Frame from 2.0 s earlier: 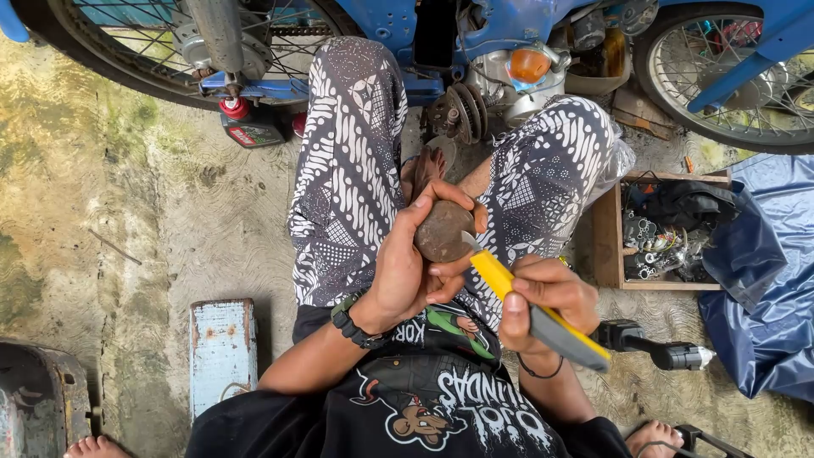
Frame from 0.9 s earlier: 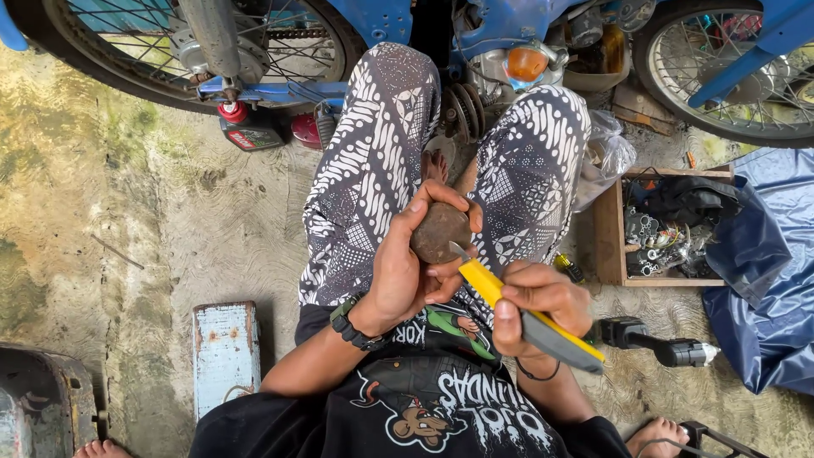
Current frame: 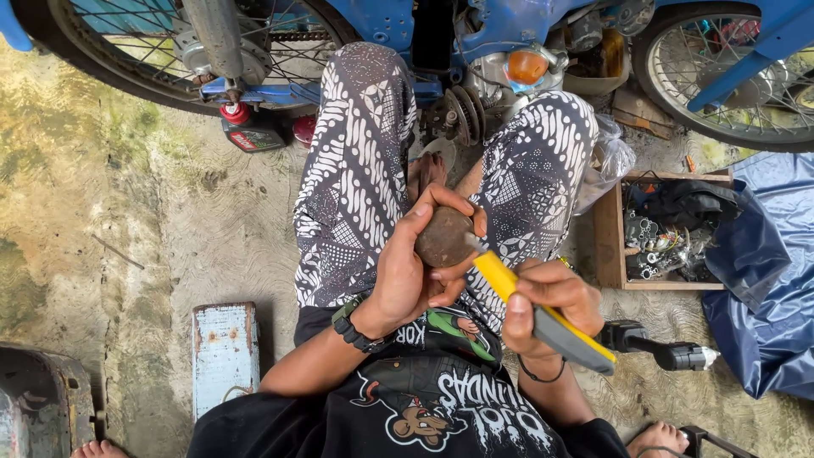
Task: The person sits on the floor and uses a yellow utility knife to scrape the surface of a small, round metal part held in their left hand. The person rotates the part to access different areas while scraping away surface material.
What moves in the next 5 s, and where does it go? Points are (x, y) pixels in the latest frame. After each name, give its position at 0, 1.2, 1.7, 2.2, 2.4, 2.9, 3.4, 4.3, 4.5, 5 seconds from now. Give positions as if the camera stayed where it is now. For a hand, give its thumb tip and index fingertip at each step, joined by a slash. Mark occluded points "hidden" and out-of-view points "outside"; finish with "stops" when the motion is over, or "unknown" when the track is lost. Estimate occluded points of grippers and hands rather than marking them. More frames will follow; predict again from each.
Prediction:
small round brown metal part: (444, 237) (449, 238) (450, 236) (448, 234) (449, 229) (454, 213) (452, 210) (447, 210) (449, 214) (450, 217)
yellow and gray utility knife: (539, 309) (541, 310) (541, 312) (541, 306) (544, 297) (547, 281) (543, 280) (525, 296) (537, 290) (539, 291)
left hand: (431, 206)/(467, 212) (425, 215)/(467, 210) (429, 214)/(469, 208) (430, 212)/(468, 205) (433, 207)/(470, 202) (438, 189)/(474, 183) (434, 186)/(471, 180) (426, 188)/(463, 181) (430, 191)/(466, 185) (432, 192)/(468, 189)
right hand: (513, 291)/(518, 288) (518, 286)/(521, 285) (516, 289)/(518, 288) (515, 284)/(520, 283) (521, 272)/(523, 271) (530, 254)/(531, 256) (521, 256)/(525, 257) (498, 277)/(506, 281) (514, 270)/(518, 270) (516, 268)/(520, 269)

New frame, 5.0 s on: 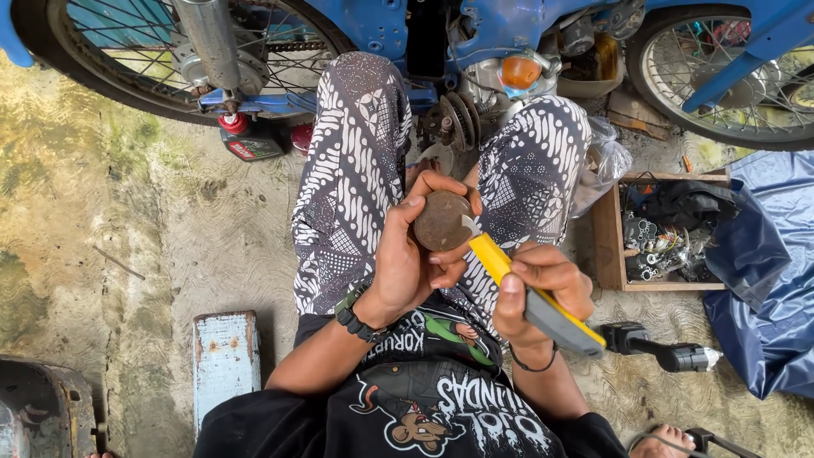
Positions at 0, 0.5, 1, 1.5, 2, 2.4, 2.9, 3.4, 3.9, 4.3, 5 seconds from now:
yellow and gray utility knife: (533, 293) (533, 293) (527, 296) (518, 303) (518, 304) (531, 292) (532, 293) (521, 297) (520, 294) (514, 301) (523, 290)
right hand: (510, 270)/(514, 271) (508, 271)/(515, 270) (499, 277)/(508, 280) (493, 284)/(498, 286) (491, 278)/(498, 282) (506, 269)/(511, 273) (504, 273)/(510, 273) (493, 279)/(501, 281) (489, 277)/(494, 278) (486, 279)/(491, 281) (498, 270)/(503, 271)

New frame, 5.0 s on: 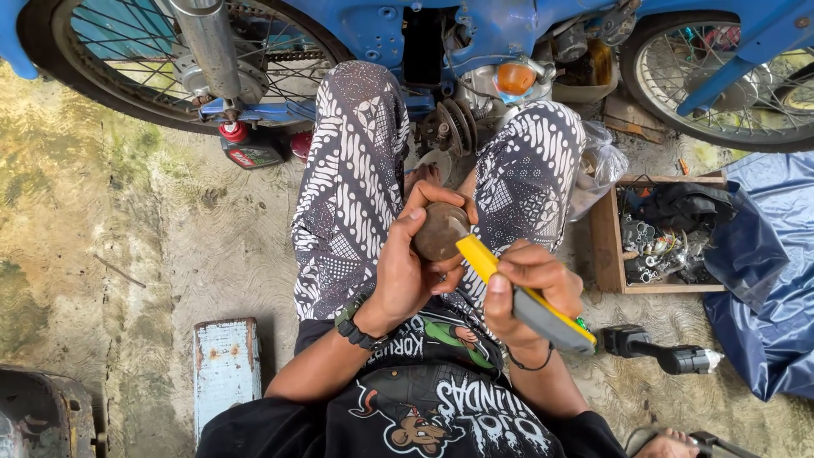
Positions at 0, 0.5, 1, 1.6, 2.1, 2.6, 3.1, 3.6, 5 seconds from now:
yellow and gray utility knife: (521, 293) (518, 295) (511, 301) (514, 297) (515, 296) (513, 301) (498, 307) (502, 308) (507, 303)
left hand: (424, 209)/(457, 205) (390, 200)/(464, 216) (383, 206)/(465, 221) (383, 207)/(468, 223) (386, 209)/(469, 228) (386, 215)/(468, 229) (384, 211)/(473, 227) (379, 208)/(467, 226) (388, 199)/(456, 216)
right hand: (497, 273)/(501, 274) (490, 277)/(497, 277) (481, 282)/(487, 285) (483, 278)/(491, 278) (482, 280)/(490, 279) (481, 283)/(489, 284) (465, 293)/(471, 291) (469, 291)/(476, 292) (478, 287)/(485, 289)

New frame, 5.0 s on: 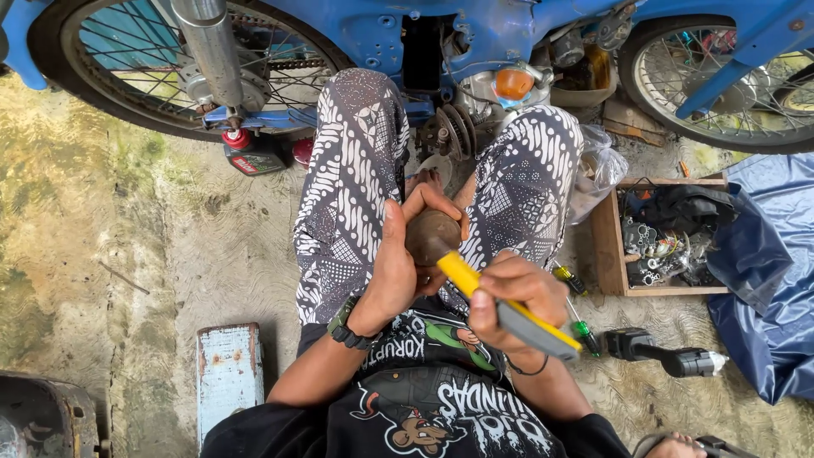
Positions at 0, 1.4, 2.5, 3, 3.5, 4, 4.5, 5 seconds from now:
small round brown metal part: (432, 238) (427, 233) (418, 228) (414, 230) (410, 223) stops
yellow and gray utility knife: (506, 304) (499, 310) (509, 310) (509, 303) (517, 292) (511, 293) (505, 298) (502, 299)
left hand: (387, 202)/(454, 218) (412, 205)/(445, 210) (402, 197)/(435, 202) (396, 199)/(430, 206) (392, 197)/(426, 197) (391, 199)/(424, 200) stops
right hand: (478, 288)/(484, 291) (472, 294)/(479, 297) (485, 298)/(488, 308) (482, 285)/(489, 287) (486, 276)/(495, 277) (488, 276)/(493, 277) (479, 283)/(486, 284) (469, 282)/(478, 284)

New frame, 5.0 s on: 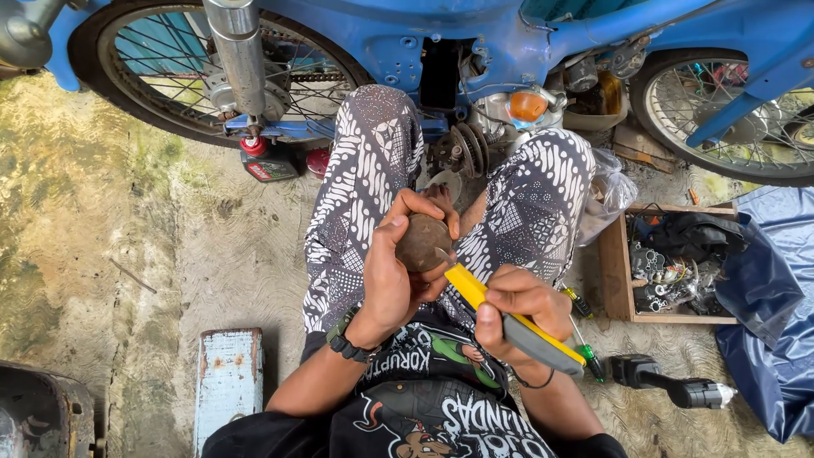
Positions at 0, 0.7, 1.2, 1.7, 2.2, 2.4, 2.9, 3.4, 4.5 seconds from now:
right hand: (480, 298)/(488, 301) (479, 301)/(487, 303) (477, 305)/(485, 309) (487, 307)/(496, 320) (488, 305)/(500, 315) (483, 313)/(491, 320) (487, 300)/(494, 303) (499, 293)/(503, 292) (494, 301)/(498, 305)

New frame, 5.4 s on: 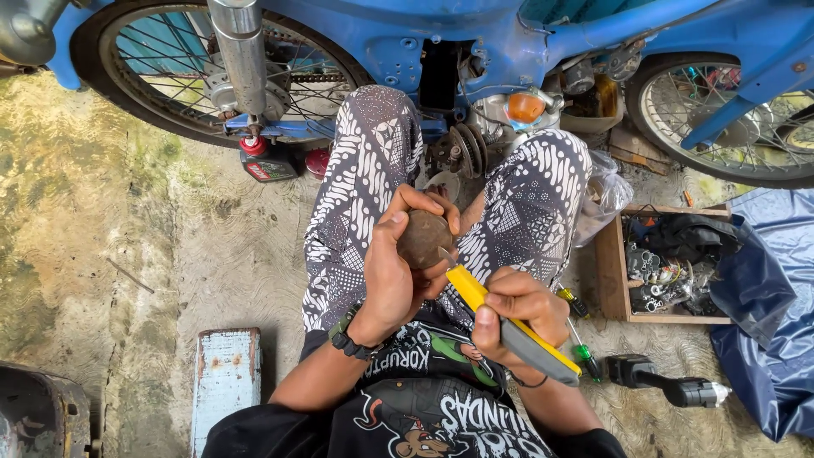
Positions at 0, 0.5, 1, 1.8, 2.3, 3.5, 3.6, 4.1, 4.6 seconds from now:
right hand: (478, 301)/(489, 306) (483, 302)/(491, 311) (483, 301)/(484, 310) (492, 288)/(497, 291) (489, 294)/(492, 296) (485, 293)/(490, 296) (470, 300)/(480, 307) (481, 293)/(486, 298) (483, 290)/(488, 293)

